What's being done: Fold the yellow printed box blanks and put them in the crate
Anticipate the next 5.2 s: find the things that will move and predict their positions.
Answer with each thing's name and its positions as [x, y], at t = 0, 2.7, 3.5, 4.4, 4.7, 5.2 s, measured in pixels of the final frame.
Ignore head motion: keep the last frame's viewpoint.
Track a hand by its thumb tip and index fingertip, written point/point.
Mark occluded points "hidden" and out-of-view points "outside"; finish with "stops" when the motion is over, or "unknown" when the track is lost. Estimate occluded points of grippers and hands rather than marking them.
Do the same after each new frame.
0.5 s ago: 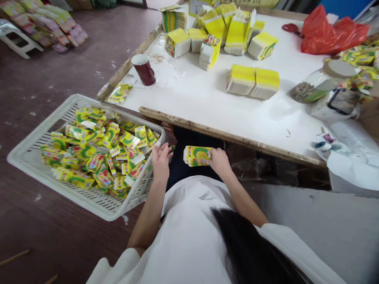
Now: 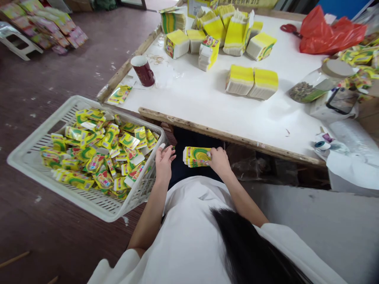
yellow printed box blank: [198, 156] [198, 154] [191, 158] [204, 159] [206, 160] [197, 157]
small stack of flat yellow box blanks: [197, 159] [229, 161] stops
right hand: [206, 162]/[210, 154] [183, 160]/[181, 147] [186, 149]/[195, 130] [191, 151]/[187, 144] [186, 155]/[179, 148] [192, 160]/[184, 149]

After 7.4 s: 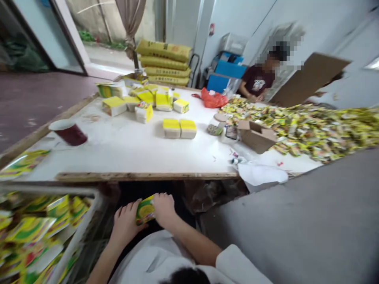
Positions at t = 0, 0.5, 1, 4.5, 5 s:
yellow printed box blank: [146, 209] [150, 204] [148, 200] [128, 221] [134, 217]
small stack of flat yellow box blanks: [146, 212] [154, 199] stops
left hand: [143, 223]/[142, 201] [148, 214]/[150, 201] [146, 209]/[147, 197] unknown
right hand: [154, 214]/[156, 201] [153, 215]/[155, 200] [150, 210]/[152, 197] [129, 213]/[135, 208] [131, 211]/[128, 207]

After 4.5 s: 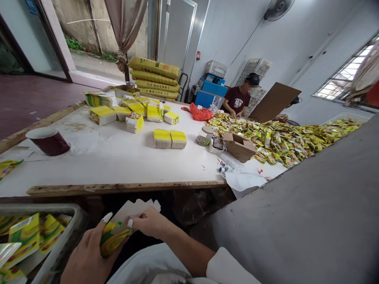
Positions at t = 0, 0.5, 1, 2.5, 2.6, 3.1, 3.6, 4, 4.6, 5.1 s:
yellow printed box blank: [115, 235] [121, 231] [112, 242] outside stops
yellow printed box blank: hidden hidden hidden [130, 223] [129, 224] [130, 224] [113, 229] [103, 235] [106, 227] [117, 226]
small stack of flat yellow box blanks: [145, 209] [145, 209] [145, 209] [125, 231] [124, 231] [124, 232] [135, 219] stops
right hand: [118, 226]/[123, 221] [120, 223]/[115, 220] [120, 236]/[113, 220] [142, 212]/[141, 208] [144, 219]/[144, 211] [144, 224]/[143, 215] unknown

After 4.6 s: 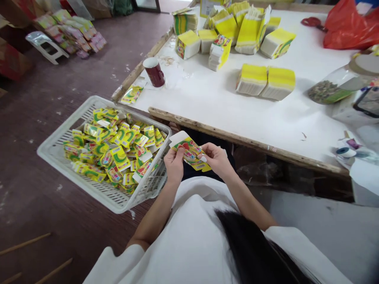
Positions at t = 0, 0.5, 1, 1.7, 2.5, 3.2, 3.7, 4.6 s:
yellow printed box blank: [188, 148] [195, 151] [196, 150] [195, 153] [195, 153] hidden hidden hidden
yellow printed box blank: hidden hidden hidden hidden hidden [199, 154] [188, 155] [182, 154]
small stack of flat yellow box blanks: [201, 164] [201, 164] [201, 164] [201, 164] [201, 164] [198, 157] [217, 154] [217, 154]
left hand: [182, 146]/[184, 146] [198, 162]/[190, 143] [201, 160]/[188, 143] [197, 163]/[192, 144] [195, 162]/[192, 146] [163, 147]/[156, 148] [184, 152]/[181, 142] [175, 151]/[181, 147]
right hand: [197, 154]/[199, 151] [203, 151]/[206, 138] [207, 145]/[193, 145] [198, 154]/[194, 139] [195, 161]/[193, 143] [209, 159]/[210, 153] [200, 161]/[206, 157] [182, 170]/[190, 156]

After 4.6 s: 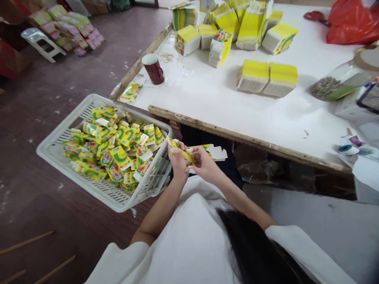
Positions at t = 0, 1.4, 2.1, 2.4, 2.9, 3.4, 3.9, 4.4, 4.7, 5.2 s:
yellow printed box blank: [182, 152] [194, 149] [199, 154] [201, 152] [200, 153] [198, 151] [193, 153] [105, 147] stops
yellow printed box blank: hidden hidden hidden hidden hidden hidden hidden [200, 152] [199, 153] [184, 152]
small stack of flat yellow box blanks: [210, 152] [210, 152] [210, 152] [210, 152] [210, 152] [210, 152] [204, 154] [199, 155] [198, 156] [220, 153]
left hand: [175, 149]/[181, 145] [177, 152]/[172, 137] [200, 163]/[193, 144] [197, 160]/[193, 146] [196, 162]/[194, 147] [199, 166]/[199, 147] [194, 163]/[190, 147] [133, 144]/[149, 141] [161, 140]/[166, 142] [180, 147]/[188, 140]
right hand: [183, 169]/[190, 154] [208, 149]/[203, 153] [201, 140]/[195, 150] [205, 145]/[204, 149] [200, 152]/[194, 155] [195, 157]/[191, 139] [203, 158]/[195, 154] [207, 153]/[207, 146] [209, 159]/[208, 153] [196, 163]/[203, 159]

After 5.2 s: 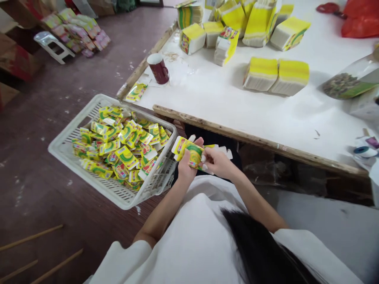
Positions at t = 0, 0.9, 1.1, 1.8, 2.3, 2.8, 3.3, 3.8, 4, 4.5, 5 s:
yellow printed box blank: [188, 151] [185, 152] [195, 149] [204, 150] [207, 155] [201, 155] [202, 149] [124, 143] stops
yellow printed box blank: hidden hidden hidden hidden hidden hidden hidden [203, 152] [203, 152] [191, 149] [196, 146]
small stack of flat yellow box blanks: [216, 151] [216, 151] [216, 151] [216, 151] [216, 151] [216, 151] [216, 151] [202, 156] [203, 155] [215, 156] [215, 156]
left hand: [185, 147]/[193, 139] [179, 144]/[188, 145] [191, 148]/[191, 145] [206, 160]/[194, 140] [204, 166]/[205, 150] [201, 163]/[198, 147] [199, 157]/[190, 140] [167, 141]/[171, 142] [171, 143]/[171, 143] [187, 145]/[194, 136] [193, 148]/[195, 145]
right hand: [201, 163]/[207, 159] [189, 169]/[196, 157] [199, 158]/[203, 153] [210, 146]/[208, 135] [207, 156]/[199, 138] [205, 157]/[196, 146] [206, 157]/[207, 136] [213, 158]/[213, 154] [215, 155]/[215, 155] [199, 162]/[204, 153] [201, 155]/[206, 150]

